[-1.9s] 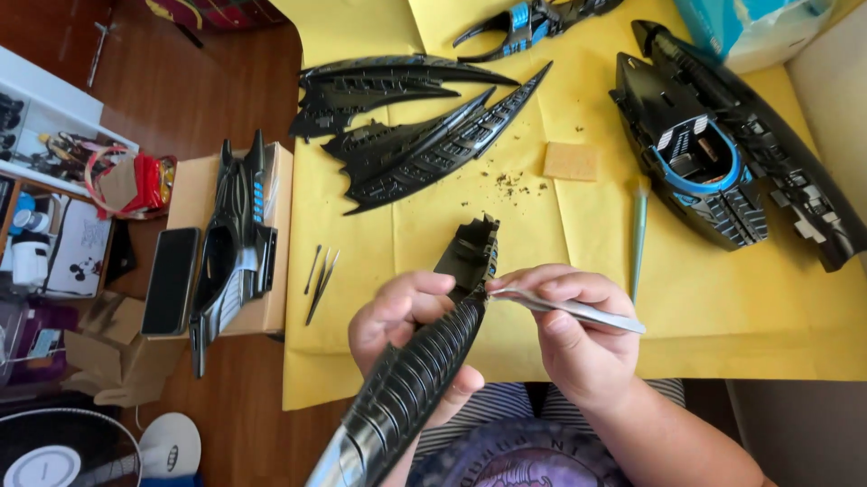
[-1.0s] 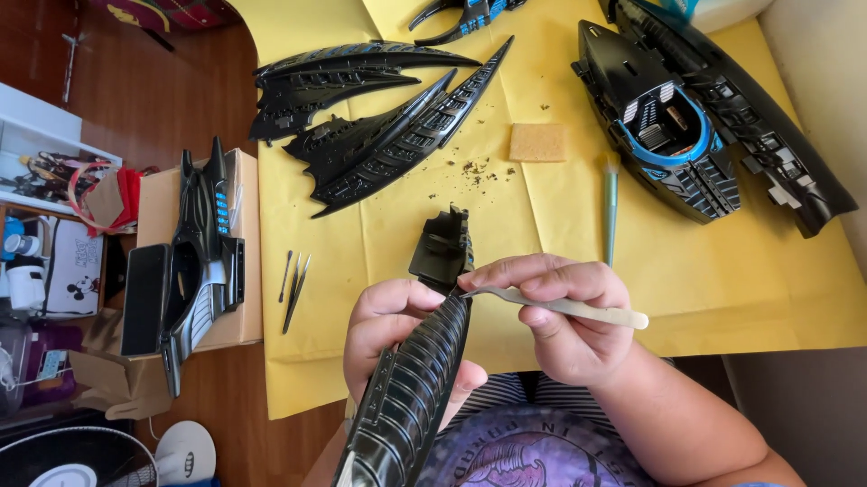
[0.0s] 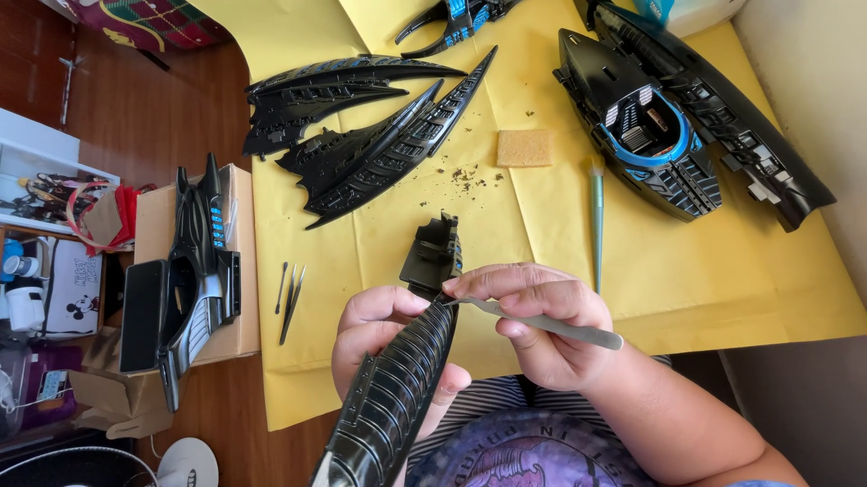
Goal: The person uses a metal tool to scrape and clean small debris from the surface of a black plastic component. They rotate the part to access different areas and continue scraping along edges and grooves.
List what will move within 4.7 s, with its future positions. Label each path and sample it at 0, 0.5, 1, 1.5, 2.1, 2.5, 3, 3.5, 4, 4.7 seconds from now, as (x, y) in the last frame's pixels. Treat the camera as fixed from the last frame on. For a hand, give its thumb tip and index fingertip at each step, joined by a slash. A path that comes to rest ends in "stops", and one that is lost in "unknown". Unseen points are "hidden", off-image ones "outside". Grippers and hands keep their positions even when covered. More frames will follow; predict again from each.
long black ribbed plastic shell: (405, 372) (406, 367) (418, 366) (427, 360) stops
curved silver metal tweezers: (536, 321) (555, 269) (571, 311) (566, 322) (562, 293) (558, 288) (557, 293) (563, 295) (562, 300) (541, 275)
left hand: (464, 374)/(406, 339) (467, 372)/(411, 335) (480, 374)/(430, 333) (490, 368)/(433, 324) (487, 370)/(431, 326) (481, 372)/(428, 328) (487, 373)/(431, 329) (493, 370)/(440, 339) stops
right hand: (512, 325)/(511, 309) (536, 281)/(524, 274) (527, 306)/(521, 297) (521, 309)/(511, 297) (510, 298)/(507, 288) (507, 294)/(501, 284) (505, 295)/(501, 289) (511, 297)/(502, 289) (510, 301)/(502, 296) (496, 296)/(488, 288)

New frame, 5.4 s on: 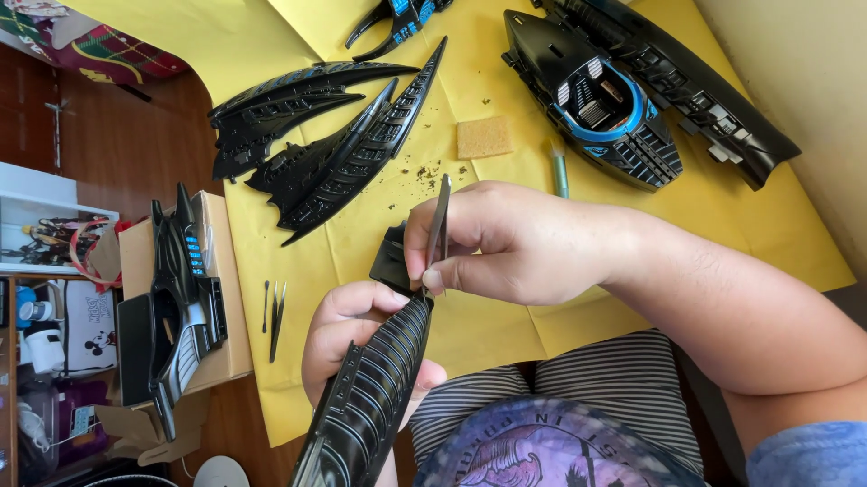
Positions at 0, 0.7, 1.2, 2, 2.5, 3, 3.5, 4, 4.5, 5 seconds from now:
long black ribbed plastic shell: (382, 368) (372, 369) (364, 364) (347, 358) (351, 353) stops
curved silver metal tweezers: (438, 233) (436, 236) (439, 239) (446, 259) (466, 227) (464, 237) (474, 249) (480, 268) (482, 251) (476, 249)
left hand: (443, 373)/(387, 339) (436, 373)/(380, 342) (429, 370)/(381, 337) (413, 359)/(394, 342) (411, 367)/(359, 335) stops
right hand: (428, 282)/(417, 282) (424, 288)/(416, 287) (420, 291)/(413, 284) (416, 303)/(408, 296) (429, 269)/(418, 264) (425, 272)/(412, 269) (434, 283)/(422, 279) (430, 300)/(422, 297) (442, 279)/(427, 270) (438, 278)/(423, 270)

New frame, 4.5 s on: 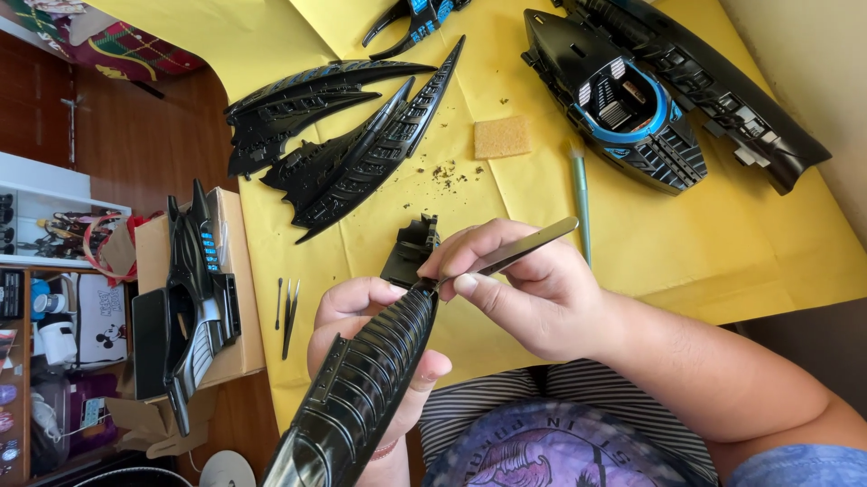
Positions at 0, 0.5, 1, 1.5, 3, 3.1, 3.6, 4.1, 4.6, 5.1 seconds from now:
long black ribbed plastic shell: (382, 354) (380, 355) (379, 356) (370, 357) (373, 374) (374, 375) (378, 376) (378, 374) (379, 369) (376, 366)
curved silver metal tweezers: (508, 253) (503, 251) (501, 253) (496, 256) (489, 274) (489, 276) (488, 272) (494, 265) (503, 277) (503, 294)
left hand: (441, 364)/(381, 332) (438, 366)/(382, 334) (435, 369)/(383, 335) (429, 371)/(376, 337) (431, 388)/(379, 351) (434, 386)/(377, 351) (438, 387)/(382, 353) (437, 384)/(388, 351) (438, 380)/(400, 350) (438, 376)/(407, 351)
right hand: (468, 281)/(451, 272) (463, 280)/(447, 271) (456, 282)/(442, 271) (450, 282)/(439, 274) (446, 301)/(433, 296) (446, 301)/(434, 296) (447, 306)/(437, 300) (448, 293)/(439, 287) (462, 302)/(447, 297) (457, 316)/(441, 311)

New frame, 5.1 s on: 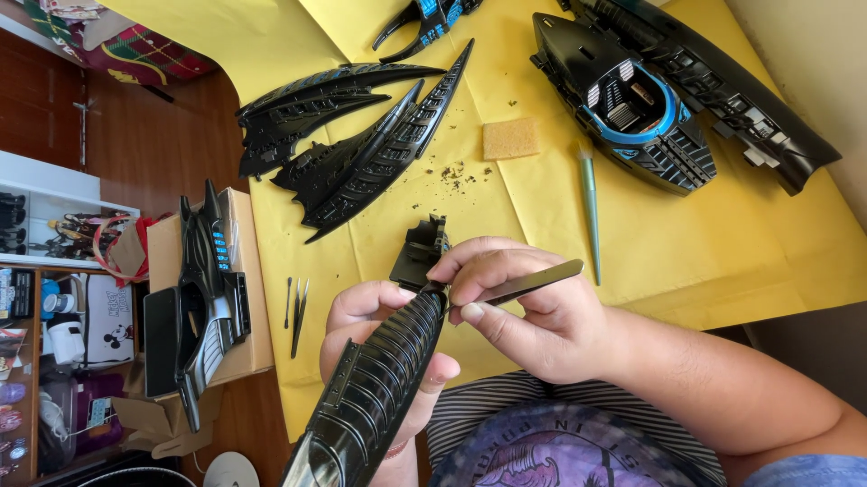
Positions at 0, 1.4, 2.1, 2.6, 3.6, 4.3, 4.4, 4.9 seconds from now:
long black ribbed plastic shell: (392, 358) (394, 361) (402, 359) (416, 347) (407, 344) (429, 340) (430, 338) (413, 339)
curved silver metal tweezers: (518, 287) (521, 280) (581, 226) (574, 246) (507, 284) (494, 287) (491, 289) (485, 278)
left hand: (453, 368)/(421, 344) (450, 373)/(419, 348) (464, 388)/(396, 312) (458, 379)/(406, 336) (452, 335)/(381, 315) (459, 359)/(416, 318) (460, 363)/(415, 320) (450, 351)/(405, 311)
right hand: (473, 308)/(456, 304) (473, 298)/(458, 294) (537, 237)/(519, 224) (525, 242)/(510, 225) (458, 293)/(453, 270) (435, 292)/(442, 277) (442, 293)/(441, 280) (443, 291)/(438, 279)

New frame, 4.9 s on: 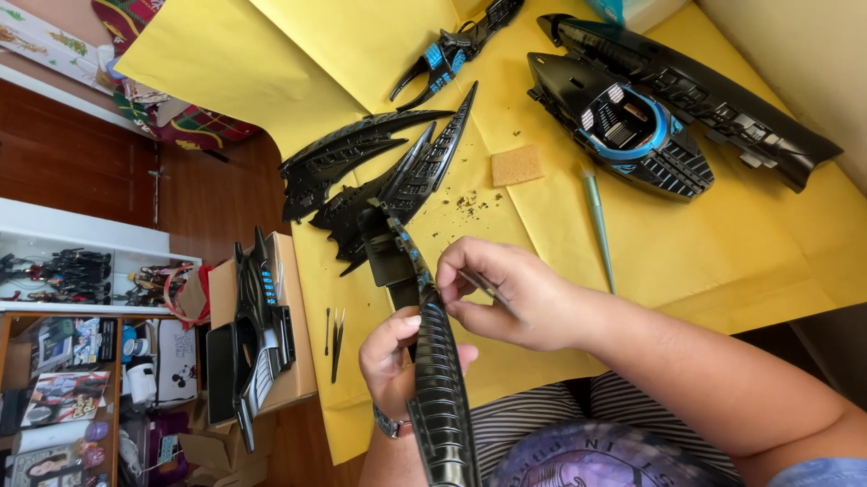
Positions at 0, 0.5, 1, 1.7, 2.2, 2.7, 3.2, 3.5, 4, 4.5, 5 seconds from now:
long black ribbed plastic shell: (433, 352) (408, 350) (426, 342) (423, 266) (418, 217) (418, 223) (426, 230) stops
curved silver metal tweezers: (490, 291) (482, 293) (456, 288) (412, 242) (510, 97) (474, 142) (457, 149) stops
left hand: (469, 363)/(424, 326) (452, 364)/(395, 323) (400, 371)/(403, 359) (419, 219)/(426, 195) (399, 182)/(392, 154) (406, 171)/(408, 159) (407, 171)/(422, 168) (403, 172)/(419, 178) stops
right hand: (455, 306)/(448, 294) (462, 301)/(447, 272) (430, 313)/(423, 269) (406, 283)/(374, 229) (503, 86)/(456, 94) (458, 157)/(451, 148) (447, 163)/(437, 153) (441, 171)/(436, 167) stops

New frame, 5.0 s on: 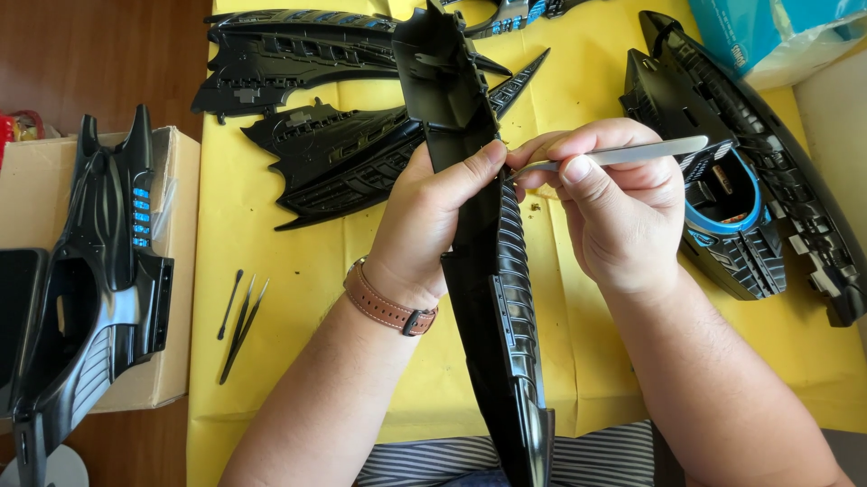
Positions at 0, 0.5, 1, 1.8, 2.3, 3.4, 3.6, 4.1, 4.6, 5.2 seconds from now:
curved silver metal tweezers: (610, 157) (616, 162) (620, 167) (651, 188) (629, 208) (640, 193) (641, 189) stops
left hand: (500, 145)/(497, 157) (502, 145)/(498, 152) (503, 145)/(511, 156) (511, 162)/(520, 160) (514, 164)/(518, 161) (518, 167)/(522, 154) (517, 170)/(520, 156) stops
right hand: (570, 164)/(558, 154) (572, 167)/(558, 160) (572, 171)/(562, 164) (589, 203)/(590, 175) (567, 204)/(574, 180) (573, 196)/(570, 179) (576, 192)/(563, 187) (578, 188)/(572, 179) (576, 187)/(574, 183) (578, 191)/(573, 186)

